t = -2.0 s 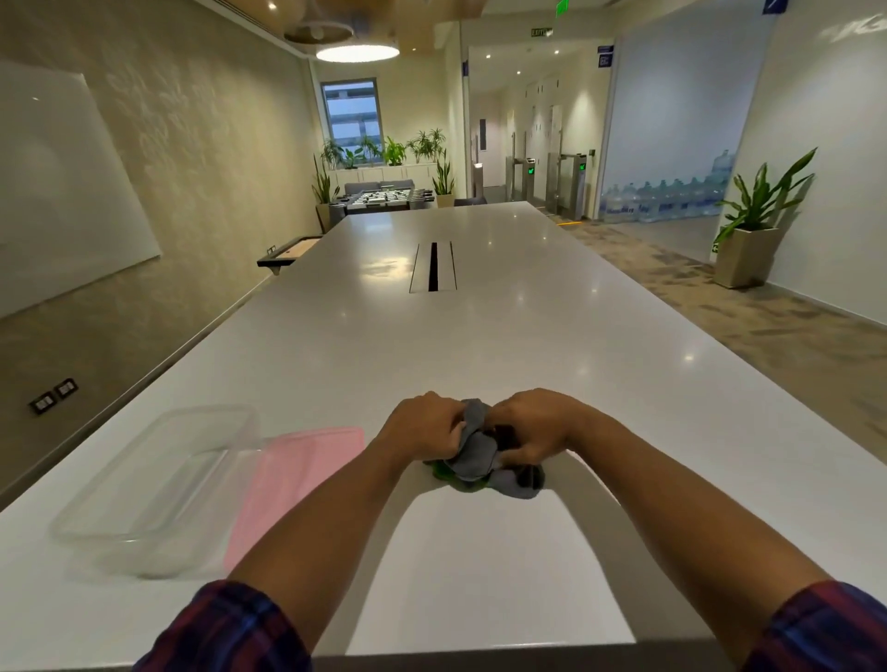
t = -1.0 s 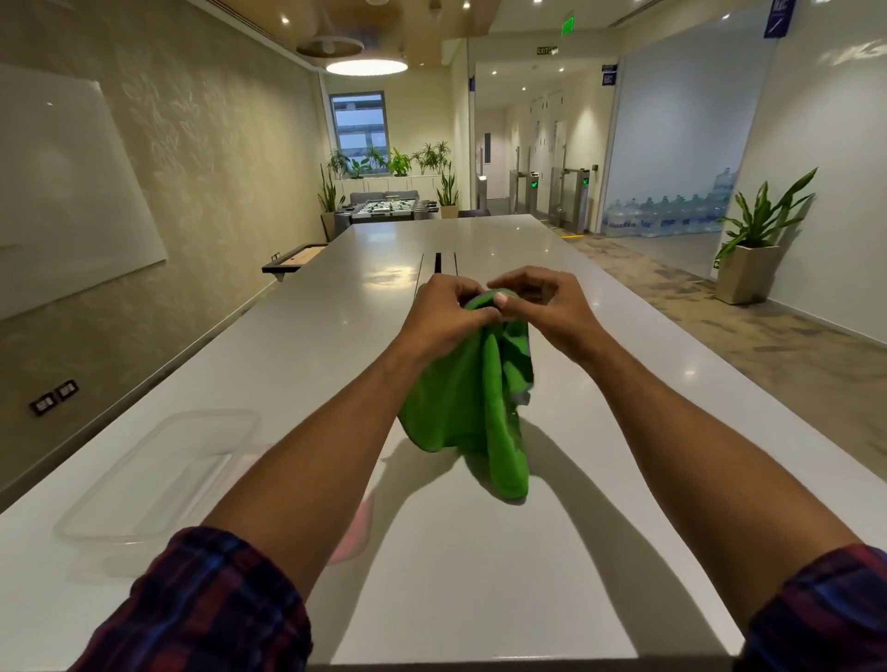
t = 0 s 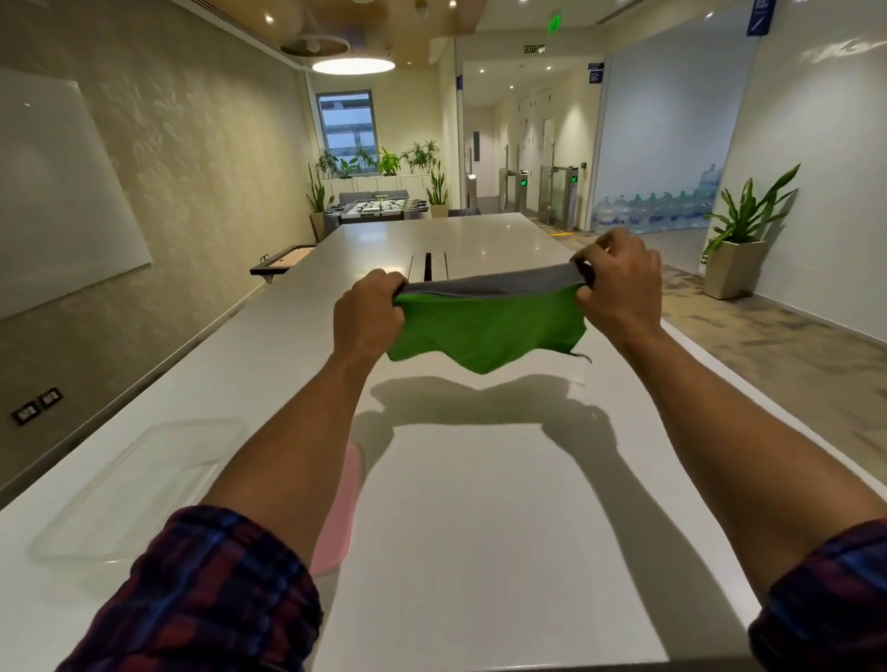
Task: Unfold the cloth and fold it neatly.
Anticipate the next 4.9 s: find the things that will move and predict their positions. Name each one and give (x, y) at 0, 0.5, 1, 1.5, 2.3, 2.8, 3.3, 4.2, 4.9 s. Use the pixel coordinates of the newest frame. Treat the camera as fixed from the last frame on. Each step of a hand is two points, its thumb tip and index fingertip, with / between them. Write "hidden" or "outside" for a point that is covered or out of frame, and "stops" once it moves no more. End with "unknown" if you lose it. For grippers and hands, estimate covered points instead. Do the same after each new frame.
green and grey cloth: (488, 316) (497, 435) (506, 470) (508, 463) (477, 460) (444, 469) (444, 469) (423, 471) (447, 470)
left hand: (392, 301)/(401, 287) (409, 461)/(407, 444) (454, 431)/(437, 434) (457, 448)/(407, 408) (448, 373)/(435, 379) (398, 392)/(410, 378) (401, 415)/(406, 404) (386, 429)/(390, 426) (424, 427)/(417, 415)
right hand: (588, 284)/(585, 263) (620, 468)/(598, 460) (561, 428)/(571, 425) (563, 416)/(571, 407) (479, 367)/(487, 357) (420, 432)/(417, 396) (444, 443)/(465, 430) (439, 507)/(439, 492) (444, 427)/(443, 411)

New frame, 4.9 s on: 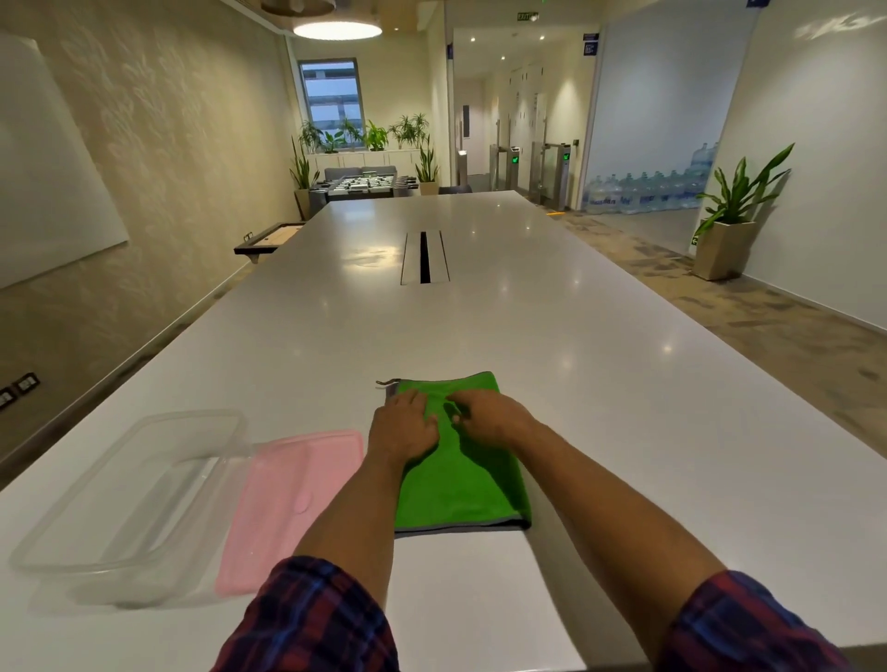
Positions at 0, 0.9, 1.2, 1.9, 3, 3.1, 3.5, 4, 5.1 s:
green and grey cloth: (457, 460) (460, 447) (462, 443) (468, 432) (477, 457) (476, 454) (485, 447) (451, 444) (430, 464)
left hand: (432, 415)/(423, 402) (433, 389)/(430, 361) (428, 410)/(442, 351) (415, 400)/(425, 384) (459, 412)/(445, 392) (460, 422)/(435, 405) (457, 426)/(432, 402) (412, 395)/(421, 415) (415, 405)/(409, 403)
right hand: (454, 415)/(451, 398) (488, 397)/(492, 388) (488, 383)/(479, 388) (506, 389)/(501, 383) (473, 414)/(480, 388) (474, 422)/(484, 396) (487, 418)/(515, 404) (426, 392)/(446, 389) (424, 408)/(441, 392)

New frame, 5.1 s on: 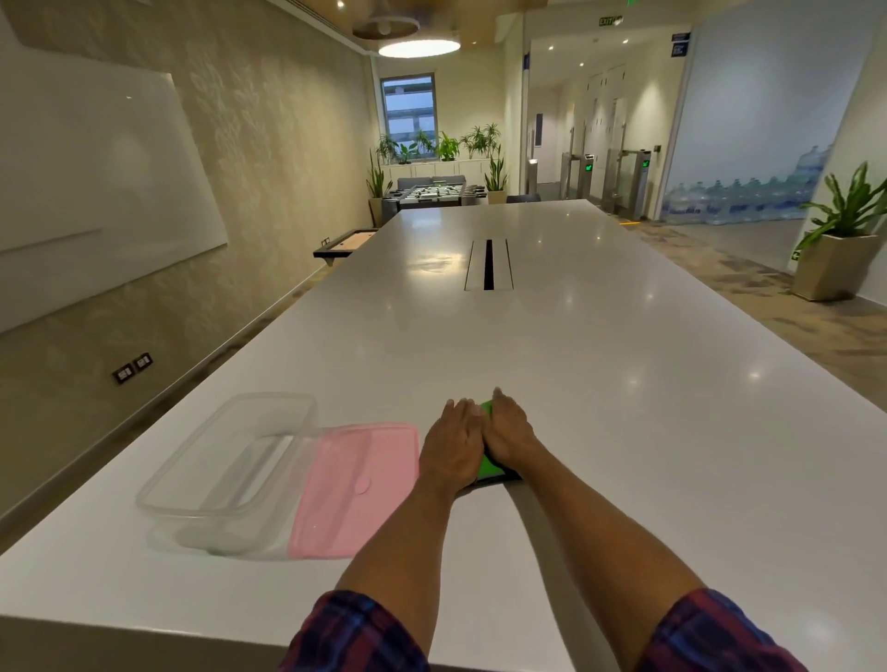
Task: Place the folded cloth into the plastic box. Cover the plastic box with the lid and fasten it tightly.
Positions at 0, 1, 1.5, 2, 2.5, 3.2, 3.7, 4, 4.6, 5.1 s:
green and grey cloth: (486, 457) (343, 402) (185, 440) (196, 466) (243, 418) (236, 447) stops
pink plastic lid: (358, 486) (358, 486) (358, 486) (358, 486) (358, 486) (358, 486) (358, 486) (383, 485) (376, 386) (290, 379)
left hand: (474, 404)/(468, 404) (344, 338)/(345, 345) (248, 383)/(240, 405) (268, 450)/(247, 467) (260, 466)/(254, 461) (290, 392)/(278, 385) (375, 416)/(371, 397) (398, 428)/(381, 414) (363, 304)/(336, 313) (278, 363)/(273, 379)
right hand: (481, 409)/(499, 396) (387, 375)/(389, 374) (278, 389)/(300, 388) (266, 444)/(264, 409) (278, 419)/(294, 427) (315, 373)/(310, 371) (404, 436)/(411, 427) (429, 419)/(420, 421) (397, 340)/(399, 326) (333, 392)/(323, 376)

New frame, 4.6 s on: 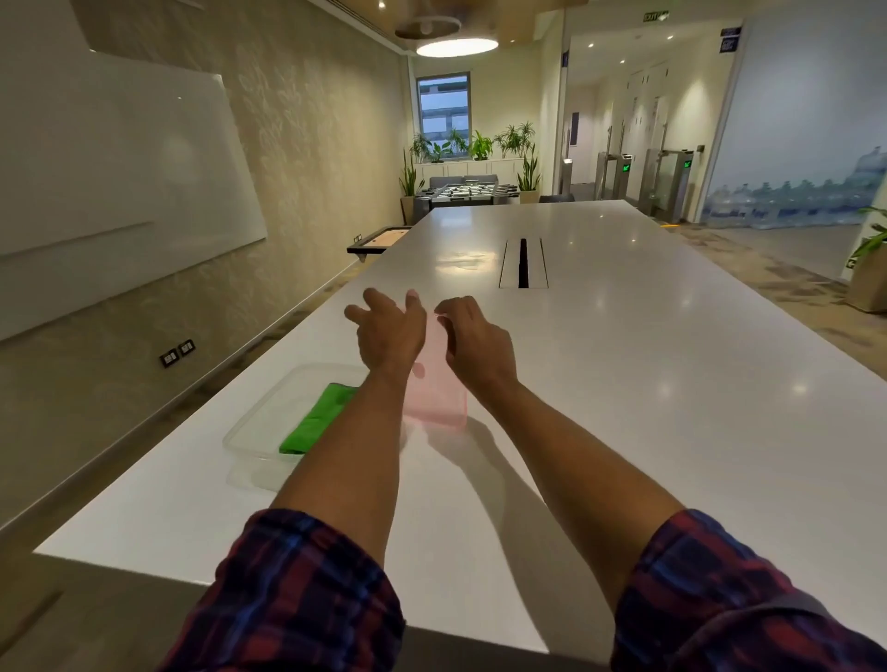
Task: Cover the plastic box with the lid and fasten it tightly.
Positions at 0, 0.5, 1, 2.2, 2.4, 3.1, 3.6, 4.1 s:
clear plastic box: (295, 424) (295, 424) (295, 424) (295, 424) (295, 424) (304, 420) (311, 425) (325, 421)
pink plastic lid: (427, 371) (345, 361) (317, 392) (308, 404) (305, 405) (307, 403) (314, 405) (321, 404)
left hand: (410, 295)/(383, 303) (327, 348)/(321, 363) (288, 389)/(263, 395) (251, 401)/(236, 420) (248, 411)/(235, 424) (252, 406)/(253, 420) (288, 363)/(275, 385) (313, 351)/(297, 384)
right hand: (441, 331)/(444, 317) (380, 378)/(371, 362) (332, 439)/(312, 419) (323, 465)/(296, 439) (323, 466)/(295, 441) (318, 463)/(292, 444) (329, 424)/(321, 407) (376, 369)/(386, 392)

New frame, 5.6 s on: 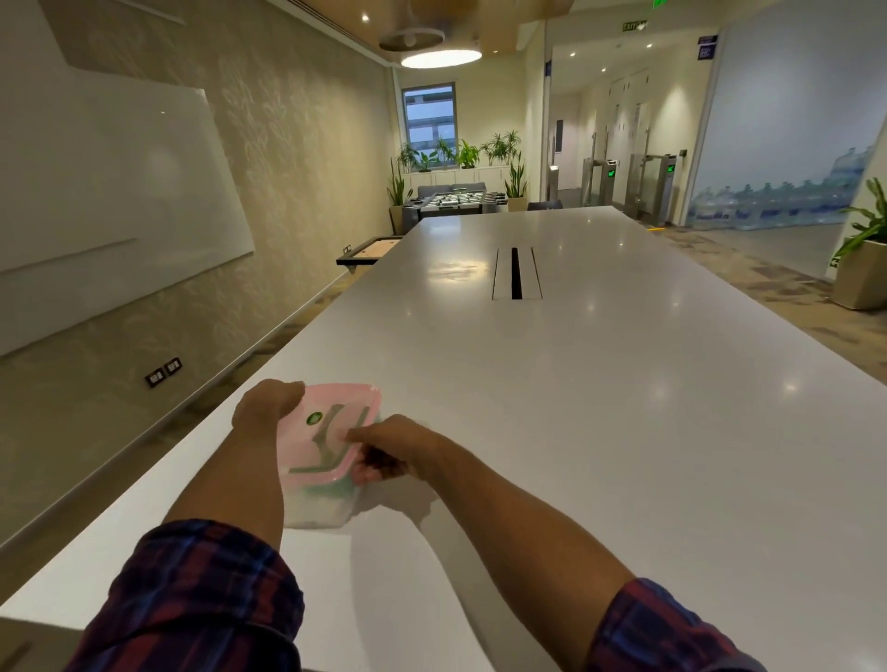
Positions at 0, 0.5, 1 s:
green and grey cloth: (330, 471) (389, 405) (430, 367)
clear plastic box: (322, 457) (389, 399) (426, 368)
pink plastic lid: (320, 427) (389, 369) (424, 344)
left hand: (296, 382)/(276, 397) (371, 357)/(357, 367) (422, 369)/(397, 346)
right hand: (339, 435)/(351, 449) (419, 377)/(430, 388) (438, 371)/(458, 350)

